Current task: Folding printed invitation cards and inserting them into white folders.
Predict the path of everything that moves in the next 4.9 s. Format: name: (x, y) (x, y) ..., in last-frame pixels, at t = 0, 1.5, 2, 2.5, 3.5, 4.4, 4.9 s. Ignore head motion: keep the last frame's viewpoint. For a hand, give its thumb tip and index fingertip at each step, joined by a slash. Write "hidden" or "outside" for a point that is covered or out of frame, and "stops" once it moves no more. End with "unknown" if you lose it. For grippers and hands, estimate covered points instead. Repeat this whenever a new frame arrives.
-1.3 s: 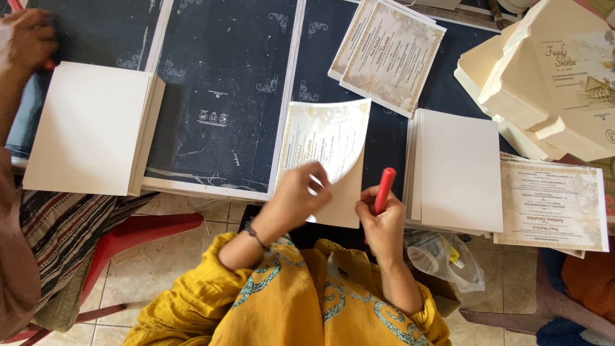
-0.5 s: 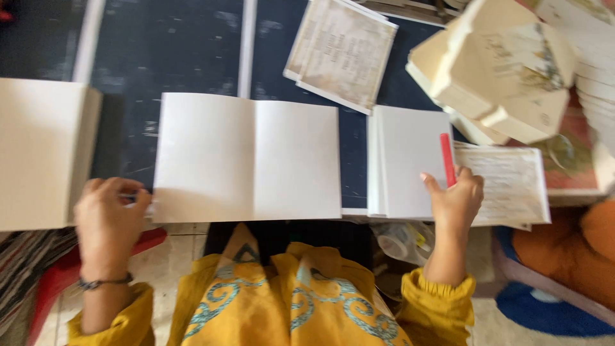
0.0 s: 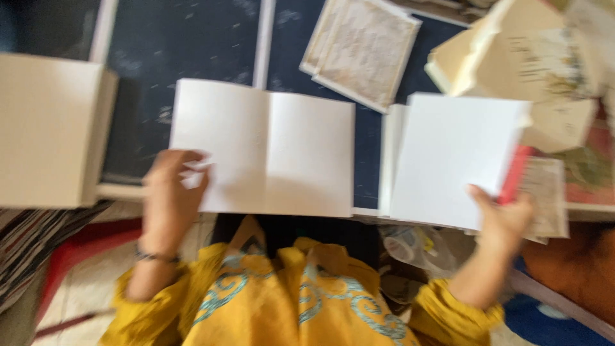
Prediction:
red folding stick: (513, 178) (363, 154) (356, 153) (352, 154) (355, 161) (290, 151) (306, 169)
printed folded invitation card: (264, 152) (248, 151) (247, 150) (248, 146) (297, 145) (303, 151) (299, 155)
blank white insert sheet: (457, 161) (312, 151) (312, 150) (313, 151) hidden hidden hidden
left hand: (208, 170)/(208, 160) (263, 201)/(265, 179) (266, 197)/(271, 187) (232, 231)/(234, 205) (284, 174)/(280, 152) (313, 245)/(332, 229) (312, 248)/(325, 235)
right hand: (469, 186)/(498, 201) (338, 176)/(357, 165) (337, 176)/(354, 167) (336, 177)/(353, 169) (338, 164)/(341, 168) (286, 144)/(255, 139) (305, 160)/(263, 150)

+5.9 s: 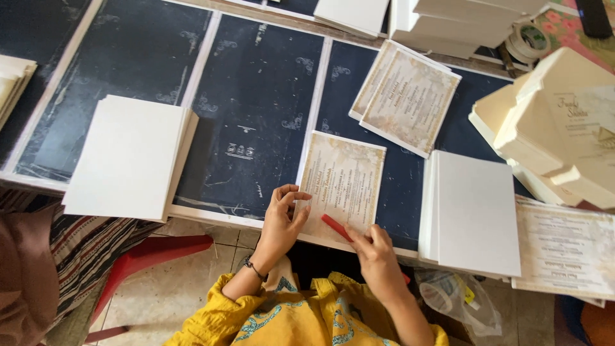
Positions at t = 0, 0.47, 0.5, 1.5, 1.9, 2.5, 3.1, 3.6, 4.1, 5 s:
red folding stick: (354, 240) (401, 229) (399, 223) (365, 213) (371, 205) (381, 224) (392, 239) (400, 224) (423, 225) (540, 224)
printed folded invitation card: (340, 189) (380, 121) (388, 113) (405, 104) stops
printed folded invitation card: hidden hidden hidden outside (284, 41) (306, 185) (317, 193) (323, 200) (308, 187) (312, 187)
left hand: (308, 207)/(310, 199) (352, 150)/(347, 128) (359, 139)/(355, 119) (288, 7)/outside (295, 104)/(287, 77) (333, 234)/(329, 223) (354, 238)/(347, 238) (251, 210)/(255, 206) (213, 218)/(209, 216) (255, 203)/(250, 199)
right hand: (358, 246)/(348, 222) (403, 234)/(393, 224) (398, 234)/(391, 224) (350, 214)/(367, 203) (361, 203)/(371, 200) (361, 222)/(355, 214) (366, 231)/(366, 233) (388, 240)/(392, 238) (415, 238)/(425, 244) (504, 233)/(529, 240)

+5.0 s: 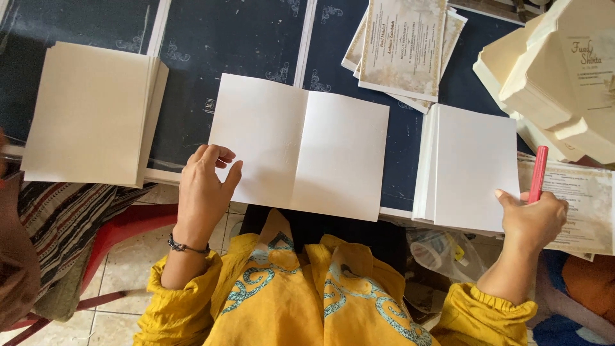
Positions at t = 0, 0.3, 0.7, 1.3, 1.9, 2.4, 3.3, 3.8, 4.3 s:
red folding stick: (537, 181) (572, 211) (442, 191) (406, 180) (404, 179) (388, 165) (369, 172) (315, 195) (303, 188)
printed folded invitation card: (300, 146) (298, 146) (272, 137) (279, 143) (281, 145) (279, 145) (323, 144) stops
blank white insert sheet: (477, 168) (511, 169) (384, 150) (348, 152) (349, 152) (345, 153) hidden hidden hidden
left hand: (237, 164)/(232, 160) (234, 168)/(228, 162) (312, 192)/(314, 177) (292, 196)/(295, 177) (293, 196)/(295, 178) (300, 207)/(311, 195) (328, 197)/(333, 167) (335, 241)/(348, 226) (336, 237)/(347, 226)
right hand: (499, 192)/(524, 198) (529, 201)/(552, 211) (414, 193)/(429, 183) (380, 178)/(394, 171) (377, 180)/(392, 174) (370, 183)/(384, 178) (351, 195)/(372, 182) (321, 194)/(305, 185) (299, 180)/(278, 169)

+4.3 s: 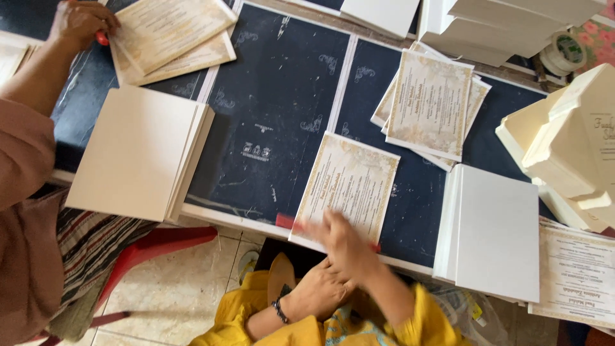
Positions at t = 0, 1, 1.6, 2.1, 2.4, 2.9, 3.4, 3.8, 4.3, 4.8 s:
red folding stick: (325, 234) (409, 193) (428, 234) (429, 229) (428, 233) (425, 232) (396, 233) (387, 254) (379, 254) (419, 238)
printed folded invitation card: (346, 192) (350, 194) (426, 120) (439, 127) stops
printed folded invitation card: (184, 60) (184, 60) (184, 60) (184, 60) (184, 60) (208, 61) (352, 218) (345, 217) (346, 223) (336, 207)
left hand: (354, 286)/(365, 276) (321, 214)/(314, 201) (419, 133)/(411, 117) (355, 143)/(344, 116) (279, 94)/(252, 75) (272, 79)/(248, 56) (299, 211)/(298, 203) (359, 261)/(347, 253) (352, 254)/(343, 252) (234, 206)/(229, 206)
right hand: (321, 225)/(303, 212) (409, 208)/(409, 197) (428, 222)/(414, 222) (424, 220)/(412, 222) (425, 221)/(412, 222) (420, 219)/(411, 221) (390, 217)/(377, 212) (364, 250)/(366, 236) (353, 252)/(357, 244) (405, 246)/(411, 233)

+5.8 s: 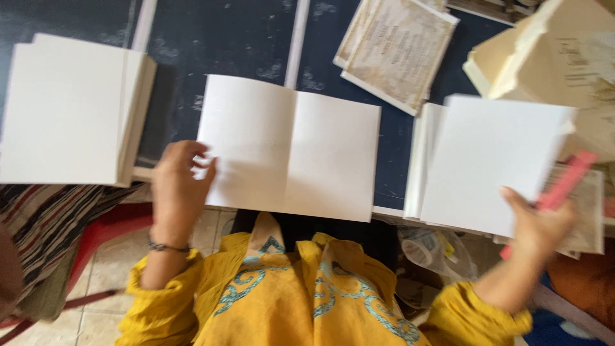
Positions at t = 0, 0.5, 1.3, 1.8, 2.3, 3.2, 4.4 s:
red folding stick: (552, 200) (410, 178) (390, 169) (377, 160) (362, 150) (428, 148) (384, 140)
printed folded invitation card: (288, 149) (256, 143) (274, 145) (277, 144) (265, 131) (313, 145) (317, 144)
blank white insert sheet: (495, 165) (342, 150) (336, 152) (336, 152) (321, 148) hidden hidden
left hand: (215, 159)/(211, 149) (290, 190)/(291, 172) (285, 194)/(288, 170) (285, 230)/(295, 220) (270, 166)/(272, 160) (327, 231)/(341, 196) (321, 233)/(341, 212)
right hand: (505, 187)/(538, 200) (381, 176)/(394, 164) (367, 177)/(381, 167) (362, 178)/(375, 170) (350, 170)/(362, 167) (429, 141)/(427, 131) (386, 151)/(384, 141)

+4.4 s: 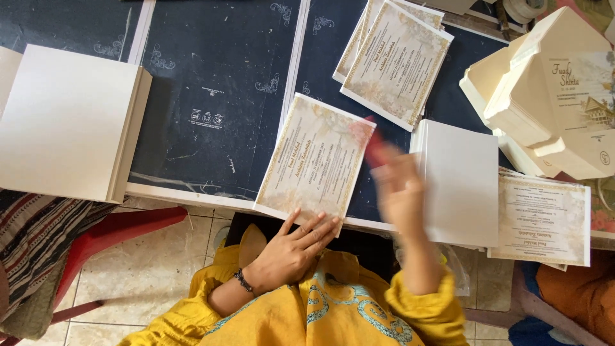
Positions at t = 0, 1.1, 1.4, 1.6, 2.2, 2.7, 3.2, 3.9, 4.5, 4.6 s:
red folding stick: (381, 159) (325, 143) (326, 176) (354, 134) (372, 137) (374, 192) (365, 198) (303, 208) (303, 116) (299, 100)
printed folded invitation card: (315, 163) (313, 164) (317, 164) (318, 164) (316, 165) (245, 128) (239, 121) (245, 132) stops
left hand: (318, 250)/(338, 229) (298, 224)/(301, 226) (260, 176)/(261, 164) (267, 180)/(267, 163) (286, 181)/(284, 165) (203, 169)/(195, 147) (203, 167)/(195, 145) (223, 168)/(210, 150) stops
right hand: (383, 169)/(381, 160) (334, 153)/(317, 136) (340, 180)/(326, 169) (354, 150)/(347, 136) (376, 155)/(377, 140) (360, 185)/(358, 180) (349, 191)/(344, 187) (316, 236)/(307, 206) (313, 140)/(305, 116) (309, 125)/(303, 102)

